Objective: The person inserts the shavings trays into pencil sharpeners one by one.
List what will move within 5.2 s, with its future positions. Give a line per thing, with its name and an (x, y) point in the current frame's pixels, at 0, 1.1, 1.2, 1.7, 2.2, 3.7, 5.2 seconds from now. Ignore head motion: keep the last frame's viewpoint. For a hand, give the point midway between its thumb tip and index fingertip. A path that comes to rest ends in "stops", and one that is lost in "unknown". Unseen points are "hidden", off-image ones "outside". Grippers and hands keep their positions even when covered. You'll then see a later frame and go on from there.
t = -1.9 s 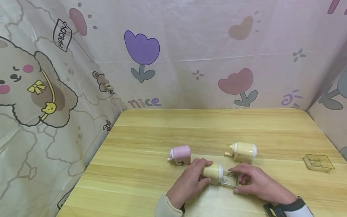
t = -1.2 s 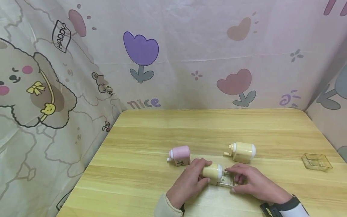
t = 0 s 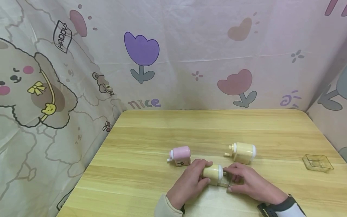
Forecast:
yellow pencil sharpener: (213, 175) (213, 175) (213, 175) (213, 175) (213, 175) (214, 175) (211, 159)
left hand: (209, 174) (209, 174) (209, 175) (209, 174) (209, 174) (210, 174) (207, 159)
right hand: (223, 181) (218, 183) (218, 183) (217, 183) (216, 182) (214, 181) (233, 180)

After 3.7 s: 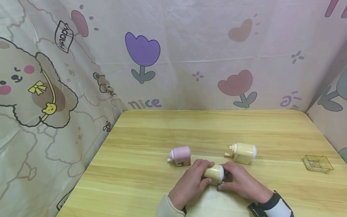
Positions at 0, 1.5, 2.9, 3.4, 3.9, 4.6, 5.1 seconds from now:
yellow pencil sharpener: (214, 175) (211, 160) (207, 154) stops
clear yellow shavings tray: (318, 163) (318, 163) (318, 163) hidden hidden (280, 166) (268, 177)
left hand: (210, 174) (207, 159) (209, 174) (209, 176) stops
right hand: (215, 182) (233, 180) unknown

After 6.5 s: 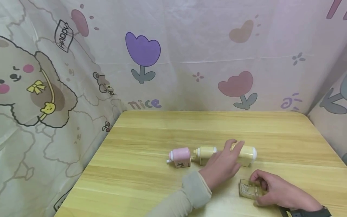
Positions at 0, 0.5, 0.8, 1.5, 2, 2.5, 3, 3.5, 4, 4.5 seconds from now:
yellow pencil sharpener: (245, 155) (245, 155) (246, 156) (247, 162) (238, 173) (227, 182) stops
clear yellow shavings tray: (250, 189) (249, 189) (250, 188) (250, 188) (249, 189) (249, 188) (249, 188) (249, 188) (244, 187) (241, 187)
left hand: (239, 152) (235, 152) (239, 154) (239, 160) (229, 172) (219, 181) (217, 180) (220, 180) stops
right hand: (253, 194) (252, 194) (252, 193) (252, 193) (251, 193) (252, 193) (252, 193) (251, 193) (245, 192) (240, 190)

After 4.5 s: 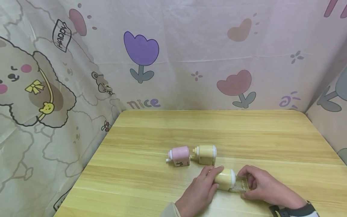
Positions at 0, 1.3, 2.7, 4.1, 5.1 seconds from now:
right hand: (239, 188) (234, 187) (231, 185) (230, 187) (228, 187)

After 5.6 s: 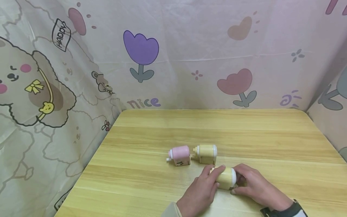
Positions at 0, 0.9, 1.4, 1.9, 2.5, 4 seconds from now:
yellow pencil sharpener: (225, 178) (226, 178) (226, 178) (226, 179) (226, 179) (243, 166)
left hand: (220, 177) (221, 177) (221, 177) (221, 177) (221, 177) (238, 165)
right hand: (228, 186) (228, 186) (227, 186) (226, 186) (226, 186) (248, 192)

